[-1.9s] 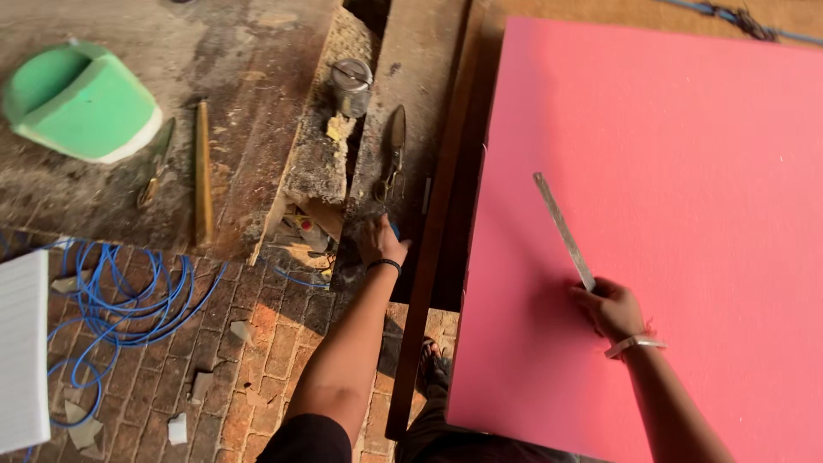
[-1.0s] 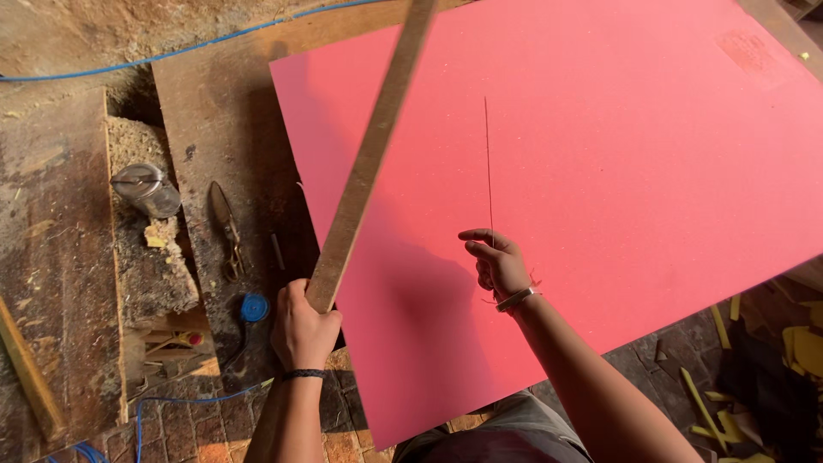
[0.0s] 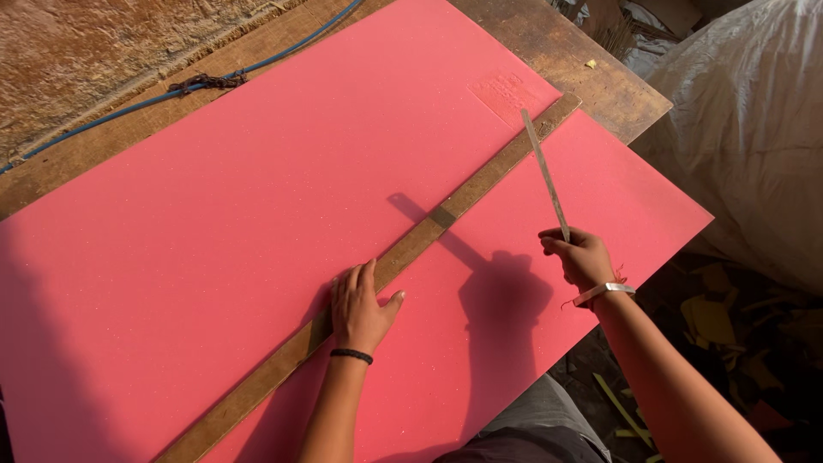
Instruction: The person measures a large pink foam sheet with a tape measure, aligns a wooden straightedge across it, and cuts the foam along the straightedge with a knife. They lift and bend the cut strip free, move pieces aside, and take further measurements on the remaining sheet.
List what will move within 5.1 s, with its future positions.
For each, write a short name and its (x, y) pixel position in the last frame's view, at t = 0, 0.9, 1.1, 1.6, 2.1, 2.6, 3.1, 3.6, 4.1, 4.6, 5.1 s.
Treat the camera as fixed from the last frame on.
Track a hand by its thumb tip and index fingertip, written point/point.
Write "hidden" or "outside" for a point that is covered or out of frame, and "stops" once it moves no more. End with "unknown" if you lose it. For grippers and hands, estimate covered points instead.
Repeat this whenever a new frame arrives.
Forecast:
long wooden straightedge: (383, 270) (404, 232) (404, 229) (394, 237) (371, 249) (319, 314) (279, 321) (214, 346) (212, 349) (230, 338) (251, 324)
thin steel ruler blade: (547, 176) (595, 74) (594, 56) (581, 60) (352, 191) (313, 295) (319, 272) (84, 364) (23, 458) (114, 403) (171, 360)
left hand: (401, 293)/(369, 259) (460, 219)/(431, 211) (458, 218)/(427, 211) (452, 224)/(423, 213) (196, 357)/(167, 363) outside outside (196, 366)/(134, 406) (177, 380)/(103, 421) (179, 382)/(135, 415) (185, 376)/(138, 407)
right hand: (548, 242)/(543, 238) (588, 118)/(590, 112) (588, 117)/(591, 110) (587, 119)/(591, 106) (408, 214)/(400, 204) (353, 299)/(336, 275) (362, 279)/(350, 265) (151, 346)/(136, 336) (96, 412)/(34, 440) (148, 391)/(116, 399) (205, 337)/(166, 355)

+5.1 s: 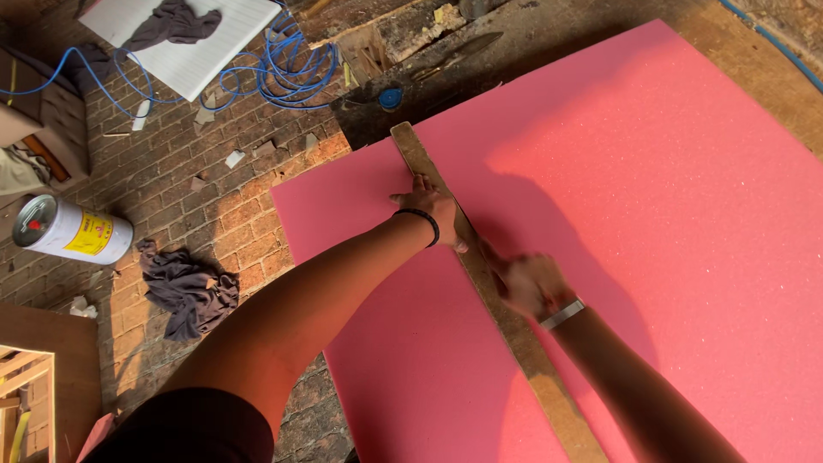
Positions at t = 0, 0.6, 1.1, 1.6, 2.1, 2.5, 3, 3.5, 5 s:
long wooden straightedge: (508, 319) (532, 354) (549, 377) (575, 419) (573, 414) (579, 438) (593, 457) outside outside
thin steel ruler blade: (478, 239) (551, 357) (581, 399) (575, 373) (595, 413) outside outside outside outside
left hand: (460, 256)/(439, 208) (466, 258)/(442, 207) (468, 251)/(444, 214) (584, 452)/(537, 373) (569, 424)/(535, 345) (551, 411)/(530, 324) (553, 397)/(545, 375) outside outside
right hand: (499, 272)/(484, 234) (580, 404)/(559, 365) (616, 456)/(596, 414) (601, 425)/(588, 383) outside/(606, 417) outside outside outside outside

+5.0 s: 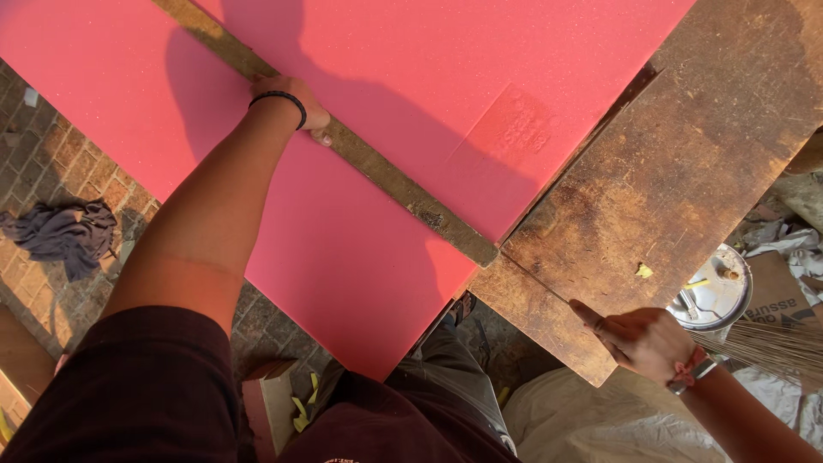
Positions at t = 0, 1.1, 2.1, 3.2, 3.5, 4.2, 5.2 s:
long wooden straightedge: (264, 75) (463, 65) stops
thin steel ruler blade: (547, 287) (450, 149) (282, 19) (213, 408) outside outside (95, 190)
long pink foam strip: hidden (241, 125) (242, 24) (110, 231) (8, 410) outside hidden
left hand: (319, 135)/(292, 97) (259, 175)/(225, 142) (103, 17)/outside outside outside outside (70, 111)/(92, 97)
right hand: (603, 329)/(567, 297) (429, 248)/(439, 241) (336, 105)/(361, 80) (170, 425)/(183, 462) outside outside (60, 224)/(76, 228)

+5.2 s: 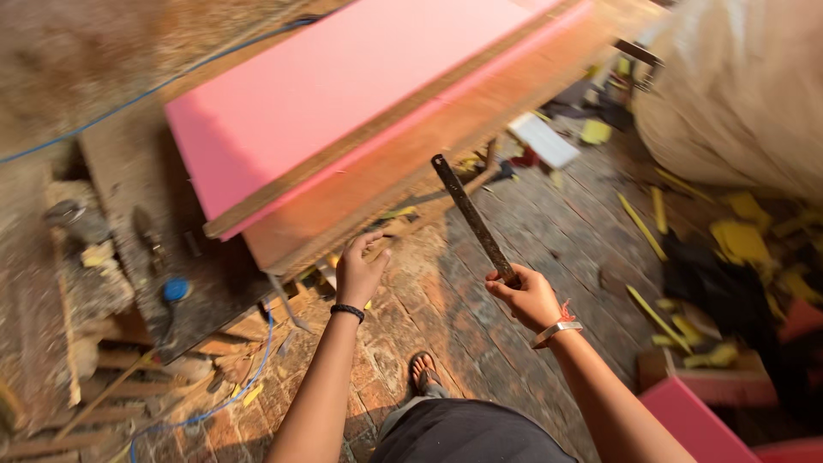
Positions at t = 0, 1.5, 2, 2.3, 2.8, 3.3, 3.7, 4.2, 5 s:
long wooden straightedge: (399, 113) (258, 164) (159, 193) (157, 176) (168, 246) stops
thin steel ruler blade: (473, 219) (279, 102) (245, 156) (292, 136) (355, 93) (391, 62) (396, 64) (399, 73) outside
large pink foam sheet: (354, 84) (354, 84) (354, 84) (354, 84) (391, 113) (376, 150) (389, 160) (402, 137) outside
left hand: (389, 253)/(382, 238) (243, 220)/(222, 224) (207, 268)/(199, 283) (209, 252)/(186, 256) (328, 169)/(300, 154) (358, 116)/(333, 103) (336, 74)/(317, 66) (317, 40)/(298, 55) outside
right hand: (489, 283)/(492, 283) (318, 144)/(317, 147) (287, 195)/(290, 198) (326, 182)/(329, 184) (373, 135)/(378, 136) (405, 98)/(410, 98) (410, 103)/(409, 104) (412, 112)/(412, 112) (438, 40)/(432, 43)

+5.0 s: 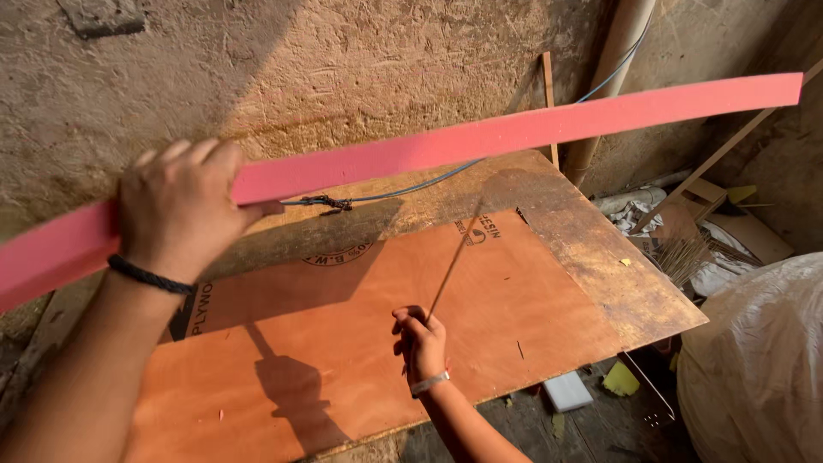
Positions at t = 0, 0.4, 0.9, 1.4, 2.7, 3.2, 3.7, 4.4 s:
long wooden straightedge: (48, 426) (48, 426) (48, 426) (48, 426) (48, 426) (48, 426) (126, 427) (249, 329)
thin steel ruler blade: (454, 261) (541, 359) (514, 332) (430, 331) (218, 336) (40, 414) (13, 420) (13, 420)
large pink foam sheet: (399, 154) (386, 322) (393, 312) (395, 288) (387, 307) (372, 318) stops
left hand: (275, 209)/(226, 180) (349, 426)/(357, 411) (297, 430)/(315, 398) (283, 416)/(301, 386) (132, 460)/(113, 460) outside outside outside
right hand: (405, 316)/(399, 316) (506, 416)/(501, 412) (499, 385)/(501, 375) (451, 379)/(455, 374) (283, 384)/(288, 369) (124, 435)/(137, 416) (129, 450)/(137, 432) (136, 432)/(140, 426)

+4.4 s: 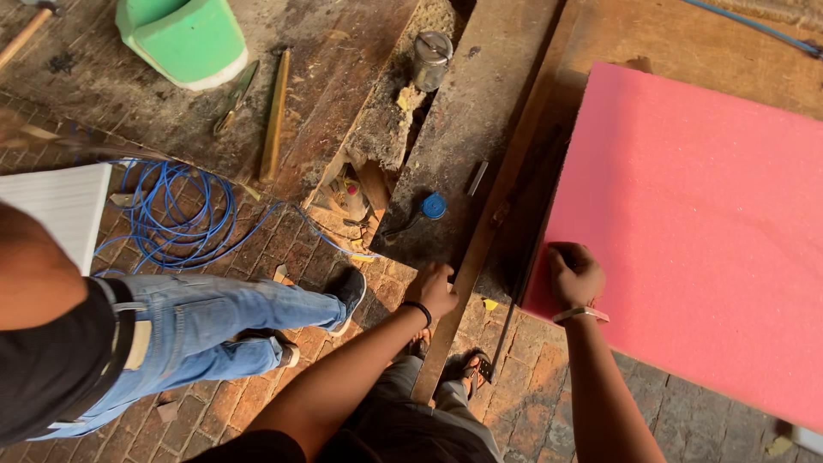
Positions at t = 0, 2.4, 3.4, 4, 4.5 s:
round blue tape measure: (433, 206) hidden (353, 213) outside outside
left hand: (453, 293)/(448, 270) (386, 110)/(385, 109) (378, 200)/(386, 206) (467, 462)/outside outside

